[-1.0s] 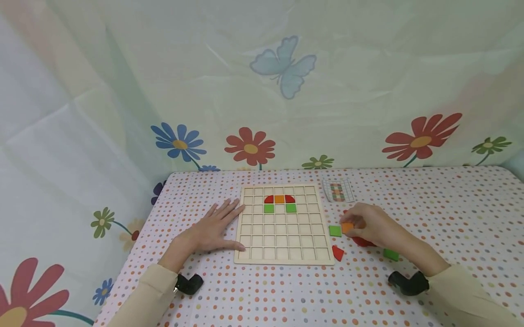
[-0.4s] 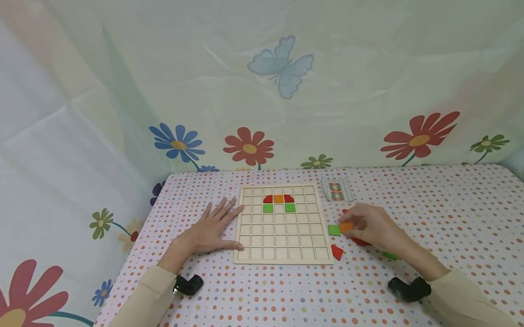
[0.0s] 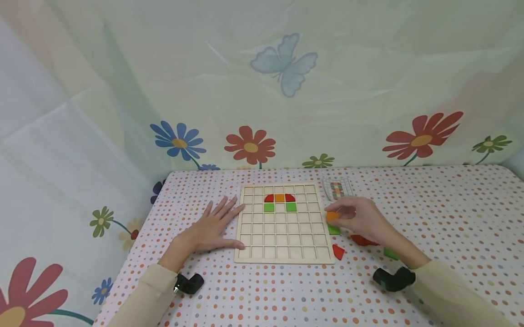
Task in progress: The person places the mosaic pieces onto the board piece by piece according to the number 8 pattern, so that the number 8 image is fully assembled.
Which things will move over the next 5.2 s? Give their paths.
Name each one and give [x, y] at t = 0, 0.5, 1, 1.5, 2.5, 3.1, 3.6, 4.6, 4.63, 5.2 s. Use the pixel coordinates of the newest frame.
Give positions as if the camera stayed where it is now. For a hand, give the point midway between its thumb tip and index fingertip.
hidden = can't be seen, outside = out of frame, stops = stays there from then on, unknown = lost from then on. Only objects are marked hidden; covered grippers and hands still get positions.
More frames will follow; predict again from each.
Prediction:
orange square tile: [332, 216] [285, 212] [280, 215] stops
right hand: [338, 219] [293, 215] [288, 217] [286, 216] [285, 216] [290, 220] [324, 238] [346, 251] stops

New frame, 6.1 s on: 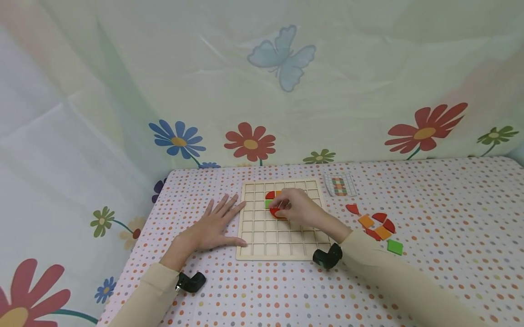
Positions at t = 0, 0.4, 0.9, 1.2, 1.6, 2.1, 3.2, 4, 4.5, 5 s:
red quarter-circle tile: [361, 233] [361, 233] [361, 233] [361, 233] [361, 233] [361, 233] [361, 233] [359, 234] [358, 228] [349, 227]
right hand: [284, 212] [277, 212] [278, 213] [278, 212] [280, 212] [280, 215] [366, 238] [365, 238] [362, 234] [357, 231]

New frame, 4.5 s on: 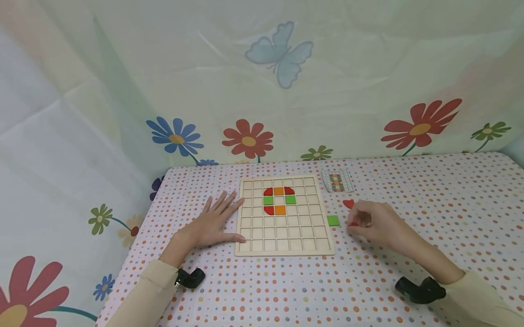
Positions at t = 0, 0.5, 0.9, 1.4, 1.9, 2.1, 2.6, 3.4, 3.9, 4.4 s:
red quarter-circle tile: [355, 223] [346, 222] [338, 220] [300, 206] [291, 208] stops
right hand: [359, 229] [354, 226] [344, 225] [310, 205] [301, 207] [300, 208] [300, 209] [340, 212] [367, 218] [370, 219]

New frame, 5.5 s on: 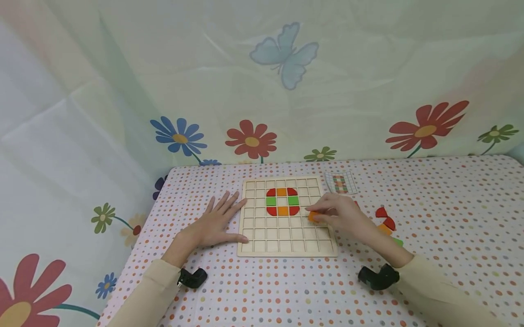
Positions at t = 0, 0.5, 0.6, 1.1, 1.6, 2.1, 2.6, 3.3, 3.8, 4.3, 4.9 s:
orange square tile: [314, 216] [284, 218] stops
right hand: [322, 215] [292, 217] [291, 219] [291, 221] [290, 221] [290, 220] [296, 227] [380, 223] [395, 216] stops

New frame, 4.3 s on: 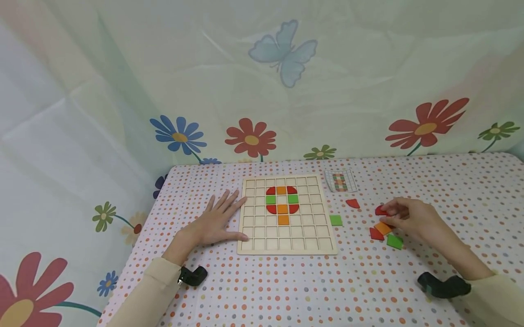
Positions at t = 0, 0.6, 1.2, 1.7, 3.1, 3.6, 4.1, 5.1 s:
red quarter-circle tile: [390, 217] [389, 215] [388, 218] [341, 210] [293, 219] stops
right hand: [395, 215] [397, 217] [398, 219] [350, 212] [300, 218] [302, 217] [303, 219] [378, 229]

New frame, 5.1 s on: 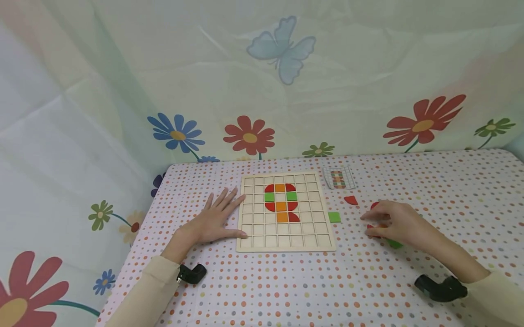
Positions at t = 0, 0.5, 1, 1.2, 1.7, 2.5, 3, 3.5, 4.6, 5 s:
red quarter-circle tile: [371, 227] [371, 227] [370, 225] [367, 221] [342, 218] [316, 226] [293, 221] [276, 218] [270, 219] [270, 219]
right hand: [377, 226] [379, 231] [377, 228] [374, 225] [348, 222] [323, 231] [301, 225] [285, 216] [280, 218] [281, 220]

